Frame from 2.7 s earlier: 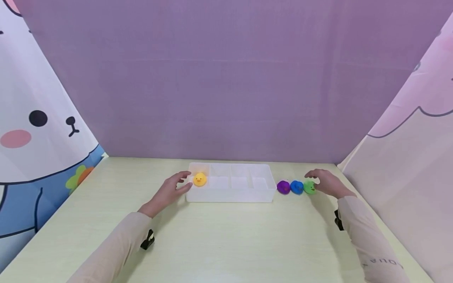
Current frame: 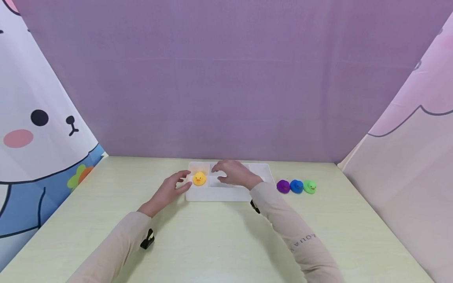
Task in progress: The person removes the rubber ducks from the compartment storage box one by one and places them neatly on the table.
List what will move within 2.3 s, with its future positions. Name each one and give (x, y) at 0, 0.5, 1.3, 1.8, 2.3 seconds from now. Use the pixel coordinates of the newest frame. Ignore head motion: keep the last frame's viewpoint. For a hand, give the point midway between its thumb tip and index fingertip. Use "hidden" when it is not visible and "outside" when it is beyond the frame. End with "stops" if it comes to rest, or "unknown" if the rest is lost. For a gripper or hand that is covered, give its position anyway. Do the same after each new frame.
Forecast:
right hand: (214, 176) (202, 174) (196, 177) stops

